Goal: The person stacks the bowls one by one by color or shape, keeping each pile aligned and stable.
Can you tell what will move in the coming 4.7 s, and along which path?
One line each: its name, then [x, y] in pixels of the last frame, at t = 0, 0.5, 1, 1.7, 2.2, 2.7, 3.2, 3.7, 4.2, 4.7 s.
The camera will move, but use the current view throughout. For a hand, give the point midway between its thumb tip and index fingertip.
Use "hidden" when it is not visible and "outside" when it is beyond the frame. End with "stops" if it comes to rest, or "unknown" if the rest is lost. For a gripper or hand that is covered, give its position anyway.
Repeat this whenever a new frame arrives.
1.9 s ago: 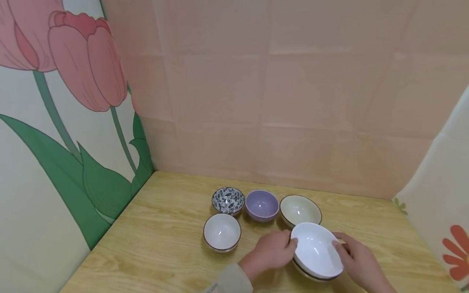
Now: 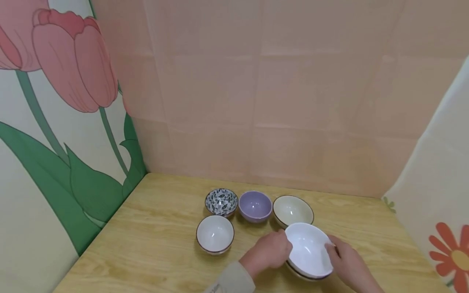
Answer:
right hand: [338, 239] [338, 240] [337, 240] [336, 241] [336, 240] [332, 226] [325, 210] [320, 210] stops

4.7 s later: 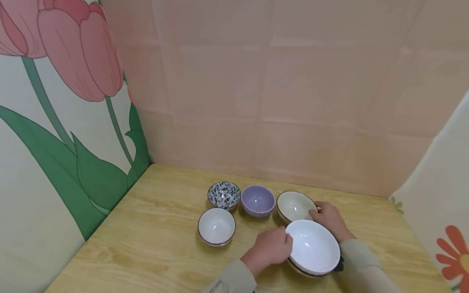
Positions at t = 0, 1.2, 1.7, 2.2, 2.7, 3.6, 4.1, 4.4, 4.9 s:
large plain white bowl: [312, 247] [312, 248] [312, 247] [310, 247] [310, 248] [311, 248] [311, 253] [313, 258] [310, 269]
medium cream bowl with brown rim: [297, 208] [304, 209] [309, 210] [311, 210] [316, 207] [322, 201] [319, 218] [319, 226] [315, 235]
right hand: [324, 208] [331, 211] [340, 211] [341, 214] [347, 208] [352, 199] [349, 212] [347, 220] [343, 227]

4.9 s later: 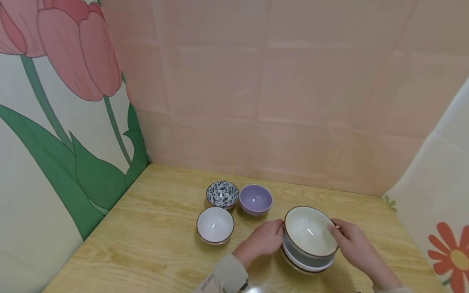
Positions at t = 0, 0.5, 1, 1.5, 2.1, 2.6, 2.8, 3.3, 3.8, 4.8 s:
right hand: [339, 224] [338, 227] [336, 230] [337, 230] [339, 232] stops

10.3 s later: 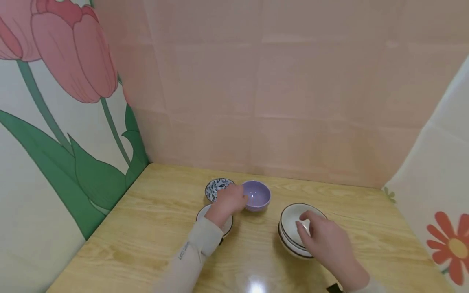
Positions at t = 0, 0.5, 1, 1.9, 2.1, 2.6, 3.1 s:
small purple bowl: [256, 195] [256, 195] [255, 195] [259, 204] [260, 206] [259, 207] [259, 199]
left hand: [257, 198] [251, 186] [253, 194] [258, 198] [257, 200] [255, 203] [257, 191]
right hand: [310, 221] [258, 248] [257, 248] [259, 252] stops

